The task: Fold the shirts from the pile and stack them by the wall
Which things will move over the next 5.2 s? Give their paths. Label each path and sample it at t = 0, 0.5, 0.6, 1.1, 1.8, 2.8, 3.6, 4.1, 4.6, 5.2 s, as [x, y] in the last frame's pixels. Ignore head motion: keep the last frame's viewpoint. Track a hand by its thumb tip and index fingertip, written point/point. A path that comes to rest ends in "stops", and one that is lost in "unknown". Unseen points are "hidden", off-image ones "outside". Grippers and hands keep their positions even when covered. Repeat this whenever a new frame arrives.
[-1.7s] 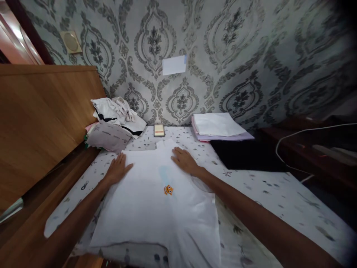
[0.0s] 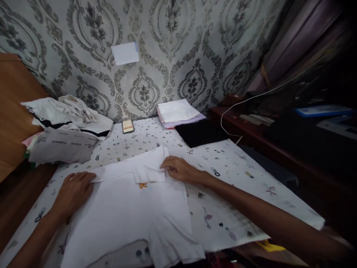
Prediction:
white T-shirt with orange print: [134, 201] [135, 202] [136, 203] [137, 200] [138, 200] [139, 201] [135, 201] [133, 203] [129, 198] [129, 183]
left hand: [90, 182]/[95, 177] [109, 180]/[106, 167] [110, 180]/[106, 167] [96, 178]/[91, 168] [93, 192]/[95, 189] [119, 185]/[121, 176] [115, 189]/[116, 173] [94, 262]/[106, 233] [75, 226]/[78, 224] [84, 203]/[83, 196]
right hand: [168, 169]/[160, 170] [166, 148]/[163, 149] [167, 148]/[164, 148] [155, 162]/[154, 152] [155, 161]/[154, 153] [132, 170]/[127, 164] [158, 179]/[151, 169] [203, 243]/[186, 235] [173, 203]/[176, 207] [161, 156]/[160, 154]

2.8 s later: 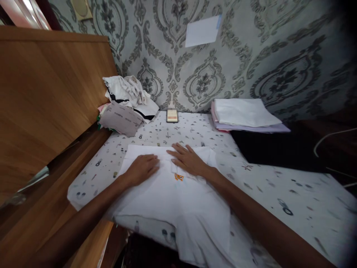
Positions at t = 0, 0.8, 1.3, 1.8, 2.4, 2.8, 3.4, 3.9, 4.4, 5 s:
white T-shirt with orange print: [172, 189] [169, 188] [170, 189] [171, 184] [169, 170] [173, 170] [173, 170] [176, 169] [181, 171] [181, 171]
left hand: [159, 167]/[161, 160] [154, 169]/[156, 156] [130, 216]/[141, 200] [123, 183]/[123, 182] [132, 169]/[129, 163] [133, 167]/[128, 165] [128, 166]/[125, 166] [185, 156]/[183, 155] [196, 150]/[192, 152] [194, 151]/[191, 153]
right hand: [172, 159]/[167, 151] [199, 179]/[192, 166] outside/[228, 253] [227, 214]/[226, 220] [211, 157]/[208, 155] [226, 188]/[223, 180] [226, 192]/[222, 183] [231, 196]/[223, 180] [235, 195]/[226, 178] [246, 191]/[243, 193]

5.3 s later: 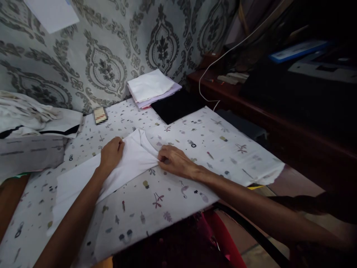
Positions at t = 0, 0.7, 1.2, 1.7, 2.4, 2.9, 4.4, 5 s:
white T-shirt with orange print: [113, 173] [113, 174] [104, 176] [105, 172] [103, 175] [109, 171] stops
left hand: [123, 143]/[122, 145] [123, 143]/[124, 145] [146, 161]/[144, 148] [124, 179]/[121, 163] [49, 204]/[50, 207] unknown
right hand: [161, 162]/[162, 164] [163, 162]/[162, 164] [163, 150]/[159, 151] [126, 160]/[121, 152] [126, 162]/[125, 153] [128, 162]/[125, 153] [128, 161]/[126, 153] [90, 185]/[90, 169]

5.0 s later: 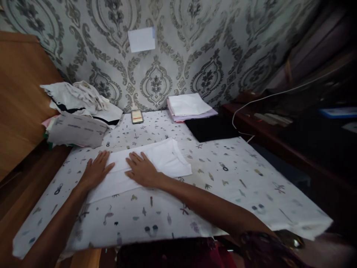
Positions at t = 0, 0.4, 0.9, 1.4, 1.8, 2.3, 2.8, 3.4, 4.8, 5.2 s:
white T-shirt with orange print: [139, 167] [139, 166] [140, 166] [144, 164] [156, 163] stops
left hand: [111, 163]/[109, 153] [92, 159]/[94, 158] [98, 159]/[94, 161] [98, 155]/[98, 151] [135, 145]/[134, 144] [134, 148]/[136, 147] [138, 146]/[138, 147] [130, 149]/[133, 146] [142, 164]/[141, 150] [131, 160]/[127, 151]
right hand: [125, 172]/[126, 159] [125, 171]/[125, 160] [84, 207]/[88, 197] [104, 185]/[102, 185] [139, 182]/[141, 178] [141, 178]/[141, 178] [144, 181]/[139, 169] [149, 150]/[145, 148] [128, 158]/[129, 150] [128, 162]/[129, 152]

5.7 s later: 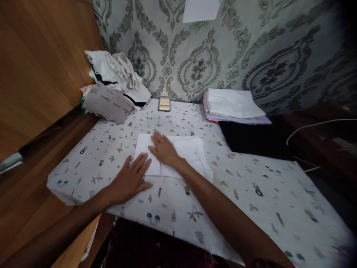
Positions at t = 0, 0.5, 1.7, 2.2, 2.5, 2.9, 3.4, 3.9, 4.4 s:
white T-shirt with orange print: [172, 157] [172, 157] [192, 155] [188, 152] [191, 153] [195, 156] [194, 158] [190, 156] [190, 157]
left hand: [152, 184]/[153, 162] [135, 147]/[132, 144] [198, 147]/[196, 139] [204, 127]/[201, 128] [209, 134]/[201, 132] [210, 135]/[203, 132] [204, 136]/[206, 132] [205, 132]/[203, 134] [203, 135]/[203, 137]
right hand: [149, 146]/[150, 136] [174, 125]/[163, 125] unknown

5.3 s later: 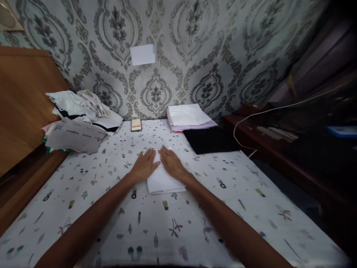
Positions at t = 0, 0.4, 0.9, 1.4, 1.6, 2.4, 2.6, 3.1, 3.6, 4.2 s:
white T-shirt with orange print: [163, 173] [163, 171] [163, 171] [164, 170] [164, 171] [164, 165] [165, 166] [165, 169] [165, 172] [166, 178]
left hand: [158, 163]/[157, 153] [157, 152]/[160, 151] [156, 149]/[158, 152] [159, 146]/[157, 152] [160, 148]/[159, 150] [179, 184]/[177, 186] [182, 189]/[177, 190] [175, 183]/[176, 170] [152, 168]/[146, 161] [168, 168]/[167, 156]
right hand: [161, 157]/[157, 151] [169, 153]/[163, 146] [170, 151]/[168, 144] [172, 146]/[170, 145] [172, 147]/[171, 144] [175, 150]/[173, 143] [177, 151]/[174, 145] [164, 150]/[160, 148] [160, 154]/[160, 151] [173, 157]/[174, 157]

